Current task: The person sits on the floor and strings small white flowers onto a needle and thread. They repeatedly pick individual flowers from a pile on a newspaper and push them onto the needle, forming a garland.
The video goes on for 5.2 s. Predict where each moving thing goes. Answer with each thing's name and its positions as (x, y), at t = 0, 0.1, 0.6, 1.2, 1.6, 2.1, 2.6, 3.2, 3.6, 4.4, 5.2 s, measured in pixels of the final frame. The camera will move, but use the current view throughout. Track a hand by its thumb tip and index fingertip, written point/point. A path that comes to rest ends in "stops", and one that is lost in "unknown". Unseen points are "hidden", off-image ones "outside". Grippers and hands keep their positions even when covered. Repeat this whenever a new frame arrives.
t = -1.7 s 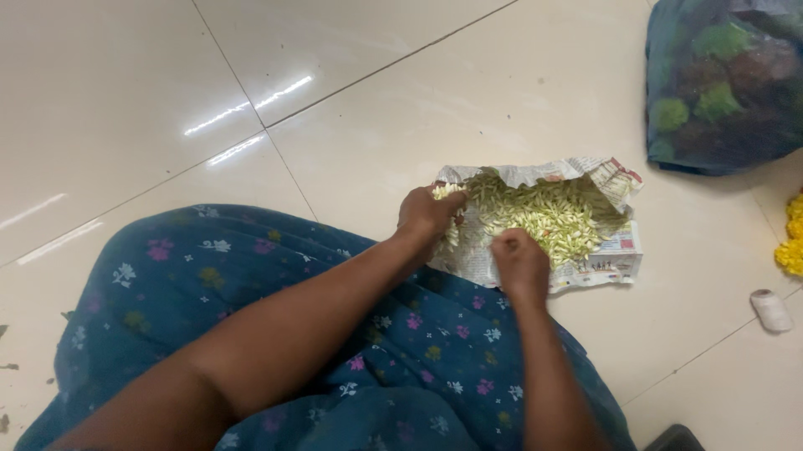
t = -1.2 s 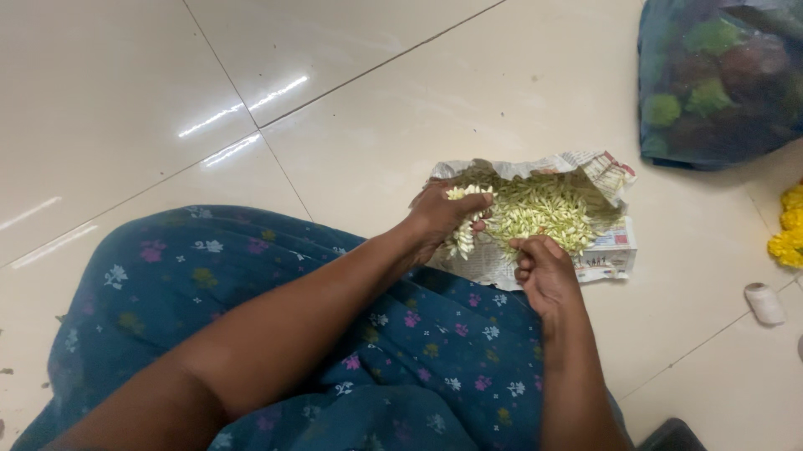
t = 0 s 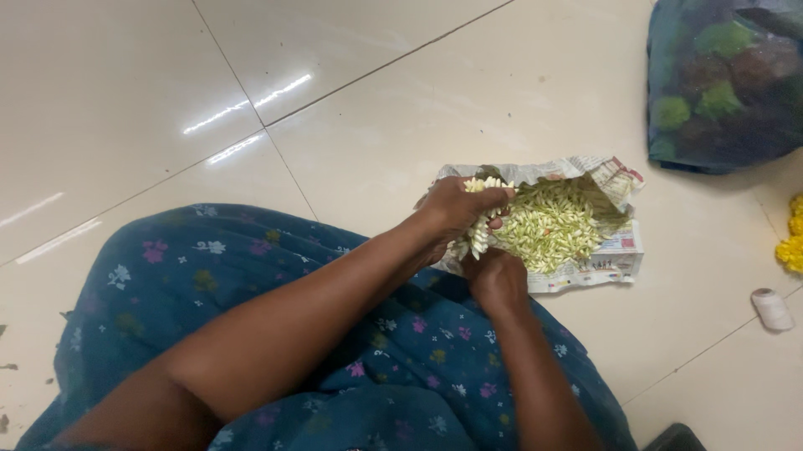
white jasmine garland: (481, 214) (479, 213) (469, 215) (465, 207) (465, 209) (465, 212) (464, 223) (470, 249) (466, 252) (466, 264) (476, 231)
left hand: (511, 196)/(507, 202) (509, 194)/(505, 201) (486, 211)/(468, 219) (483, 206)/(475, 205) (484, 205)/(468, 206) (487, 207)/(473, 219) (491, 215)/(463, 210) (505, 246)/(470, 220) (501, 256)/(468, 228) (501, 270)/(477, 260) (508, 218)/(506, 226)
right hand: (465, 257)/(473, 259) (464, 258)/(471, 260) (489, 240)/(496, 228) (497, 238)/(498, 229) (482, 233)/(481, 224) (498, 232)/(496, 228) (517, 234)/(517, 225) (509, 267)/(509, 255) (503, 265)/(515, 255) (507, 276)/(530, 258) (528, 231)/(510, 227)

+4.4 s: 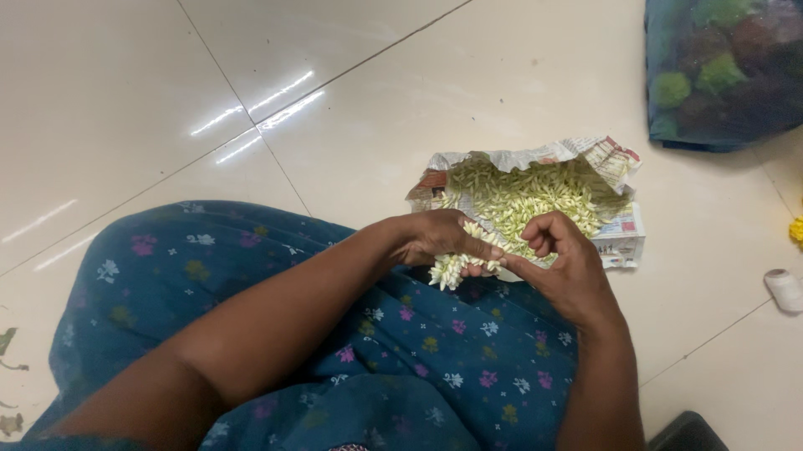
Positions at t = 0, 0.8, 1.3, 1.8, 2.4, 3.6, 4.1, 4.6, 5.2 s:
white jasmine garland: (464, 252) (472, 217) (471, 198) (478, 198) (470, 207) (471, 224) (473, 217) (473, 238) (471, 212)
left hand: (498, 255)/(476, 248) (503, 203)/(502, 212) (505, 171)/(509, 179) (500, 206)/(491, 203) (502, 197)/(494, 206) (506, 215)/(508, 221) (507, 213)/(504, 208) (503, 242)/(509, 243) (497, 194)/(500, 200)
right hand: (504, 261)/(527, 242) (523, 214)/(507, 212) (535, 233)/(521, 249) (569, 218)/(556, 227) (529, 227)/(515, 242) (553, 221)/(543, 232) (560, 221)/(553, 220) (599, 217)/(505, 188) (551, 239)/(481, 201)

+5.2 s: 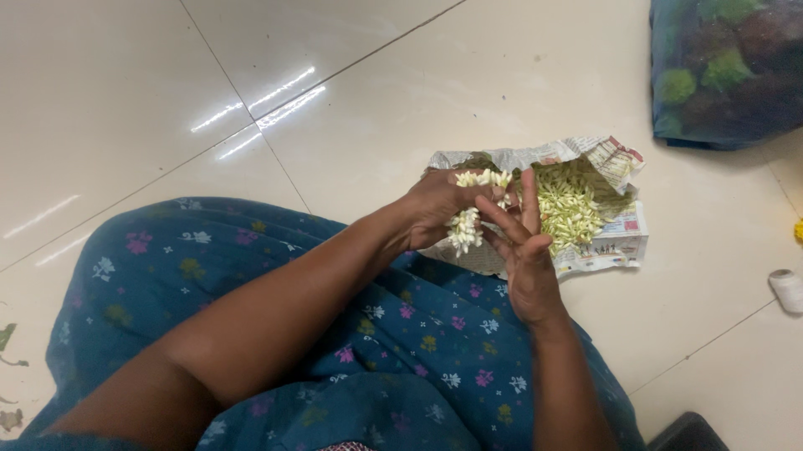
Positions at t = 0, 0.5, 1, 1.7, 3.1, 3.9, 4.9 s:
white jasmine garland: (472, 209) (467, 212) (461, 211) (453, 201) (465, 218) (457, 264) (442, 256)
left hand: (498, 191)/(501, 197) (492, 200)/(505, 197) (500, 198)/(499, 202) (483, 185)/(485, 192) (493, 185)/(499, 193) (490, 264)/(483, 267) (469, 255)/(462, 260)
right hand: (553, 237)/(483, 198) (624, 221)/(535, 183) (545, 217)/(491, 217) (632, 230)/(637, 228) (477, 276)/(486, 257) (549, 238)/(561, 221) (497, 219)/(498, 212)

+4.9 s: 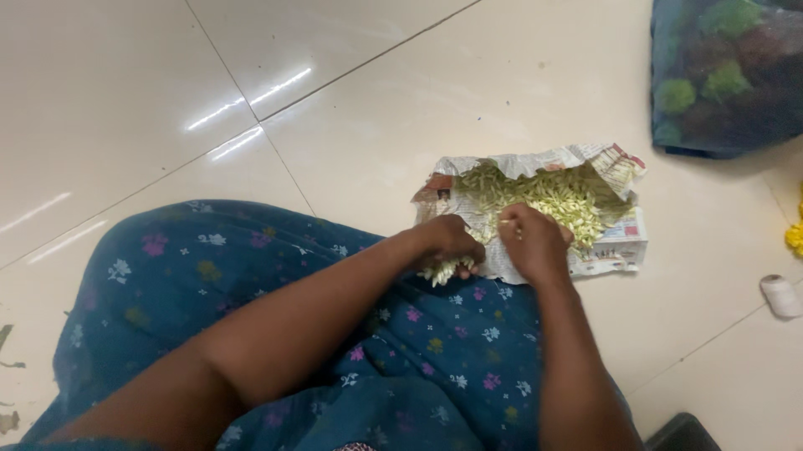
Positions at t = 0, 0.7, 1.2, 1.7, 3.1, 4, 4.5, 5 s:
white jasmine garland: (449, 264) (435, 272) stops
left hand: (477, 264)/(469, 268) (463, 258)/(457, 267) (463, 258)/(454, 267) (464, 260)/(454, 267) (461, 258)/(452, 265) (463, 257)/(452, 252) (463, 259)/(454, 261) (461, 261)/(452, 258)
right hand: (504, 228)/(504, 221) (490, 244)/(491, 236) (500, 216)/(504, 215) (468, 208)/(475, 205) (480, 192)/(480, 185) (499, 211)/(500, 212) (508, 203)/(512, 204) (481, 215)/(487, 221)

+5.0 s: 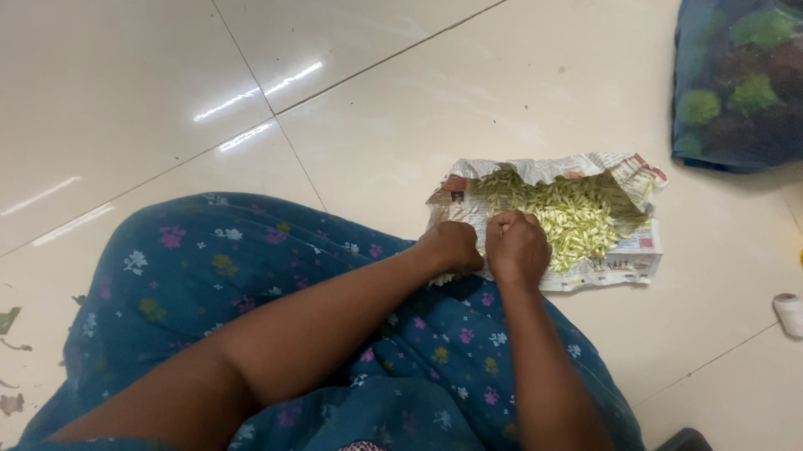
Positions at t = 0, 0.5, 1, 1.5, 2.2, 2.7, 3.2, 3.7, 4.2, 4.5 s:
white jasmine garland: (443, 277) (452, 269) (494, 250) (495, 248) (491, 238) (470, 238) (461, 231) (421, 273) (428, 270) (435, 259)
left hand: (471, 266)/(461, 263) (478, 258)/(465, 254) (527, 240)/(526, 250) (532, 238)/(529, 241) (517, 224)/(516, 231) (496, 219)/(493, 230) (497, 211)/(460, 190) (453, 253)/(447, 266) (456, 250)/(452, 259) (460, 239)/(458, 246)
right hand: (492, 220)/(498, 226) (503, 219)/(504, 223) (547, 248)/(546, 240) (544, 247)/(544, 240) (527, 244)/(525, 229) (515, 242)/(515, 235) (521, 257)/(511, 266) (520, 234)/(517, 231) (468, 244)/(466, 237) (517, 227)/(520, 224)

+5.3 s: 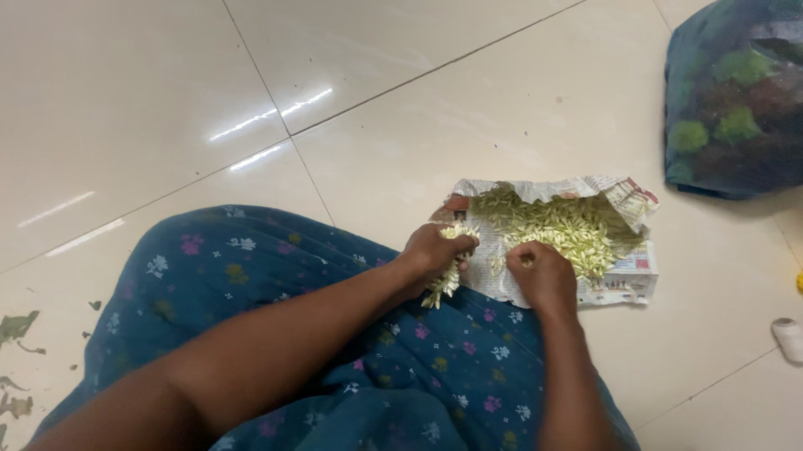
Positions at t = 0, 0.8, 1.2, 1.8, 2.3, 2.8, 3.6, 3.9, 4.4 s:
left hand: (475, 241)/(471, 251) (469, 239)/(464, 251) (471, 240)/(462, 254) (473, 237)/(466, 252) (470, 236)/(463, 243) (472, 234)/(468, 229) (481, 234)/(477, 234) (480, 234)/(475, 212) (477, 232)/(468, 212)
right hand: (509, 258)/(514, 258) (495, 259)/(500, 249) (489, 254)/(491, 249) (496, 246)/(492, 240) (480, 255)/(475, 252) (537, 241)/(538, 240) (509, 275)/(508, 275) (497, 277)/(498, 275) (500, 253)/(496, 253)

